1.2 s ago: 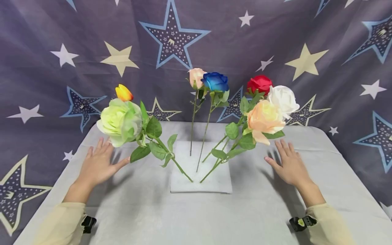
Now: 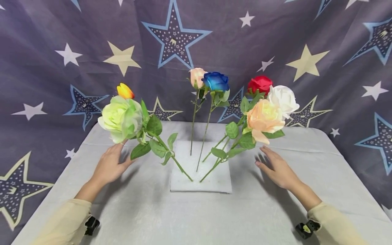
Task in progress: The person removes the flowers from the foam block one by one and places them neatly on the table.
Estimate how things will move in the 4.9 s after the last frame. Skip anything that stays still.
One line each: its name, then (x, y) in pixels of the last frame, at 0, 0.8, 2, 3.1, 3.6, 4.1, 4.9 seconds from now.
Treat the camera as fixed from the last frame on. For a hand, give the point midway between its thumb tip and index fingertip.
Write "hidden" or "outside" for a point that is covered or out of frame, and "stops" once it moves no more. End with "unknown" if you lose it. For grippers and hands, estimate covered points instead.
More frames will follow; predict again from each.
white foam block: (201, 168) (201, 168) (201, 168) (191, 167) (179, 165) (165, 163) (153, 161)
large peach rose: (260, 125) (260, 125) (260, 125) (250, 125) (229, 124) (216, 124) (189, 122)
white rose: (282, 103) (282, 103) (282, 103) (272, 105) (252, 104) (239, 105) (213, 102)
left hand: (129, 147) (146, 149) (171, 163) unknown
right hand: (254, 154) (235, 156) (223, 165) (214, 166) (201, 163) (189, 162) (177, 160)

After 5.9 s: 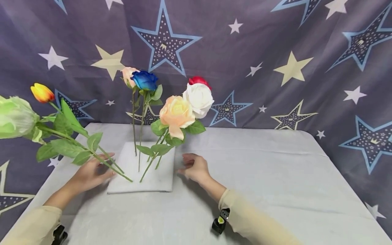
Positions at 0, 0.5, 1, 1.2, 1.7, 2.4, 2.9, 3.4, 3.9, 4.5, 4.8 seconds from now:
left hand: (112, 163) (116, 165) (120, 167) (121, 167) (124, 168) stops
right hand: (177, 163) (182, 163) (189, 165) (189, 165) (184, 162) (175, 159) (164, 159) (154, 162) (151, 162) (148, 159) (147, 160)

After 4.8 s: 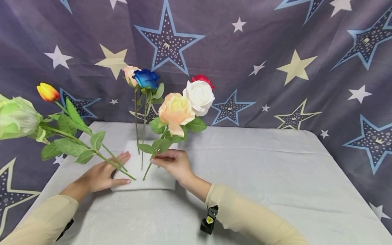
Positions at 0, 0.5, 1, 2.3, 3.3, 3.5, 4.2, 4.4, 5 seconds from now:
large peach rose: (173, 120) (161, 125) (154, 126) (142, 107) (127, 106) (129, 106) (173, 110) (190, 108) (235, 91)
right hand: (150, 159) (147, 160) (145, 160) (139, 152) (140, 152) (145, 154) (178, 157) (187, 156) (216, 148)

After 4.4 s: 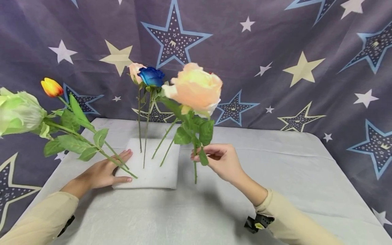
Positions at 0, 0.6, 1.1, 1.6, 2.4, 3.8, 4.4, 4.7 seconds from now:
large peach rose: (195, 108) (241, 92) (244, 99) (249, 109) (258, 126) (274, 133) (274, 136) (272, 137)
right hand: (191, 156) (221, 149) (234, 152) (246, 154) (260, 166) (281, 165) (282, 164) (285, 153)

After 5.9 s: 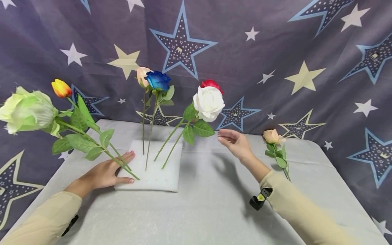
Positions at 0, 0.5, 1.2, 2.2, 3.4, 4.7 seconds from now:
white rose: (206, 110) (206, 110) (206, 110) (206, 120) (208, 121) (232, 98)
right hand: (215, 134) (190, 142) (168, 140) (162, 143) (164, 140) (182, 131)

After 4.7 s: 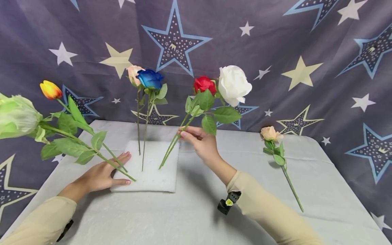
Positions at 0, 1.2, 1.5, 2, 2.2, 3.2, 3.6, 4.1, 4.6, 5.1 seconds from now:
white rose: (228, 96) (223, 113) (227, 121) (245, 130) (249, 130) (257, 132) (257, 138) stops
right hand: (177, 131) (212, 161) (224, 166) (240, 169) (246, 169) (257, 168) (256, 171) (261, 170) (263, 165) (243, 156)

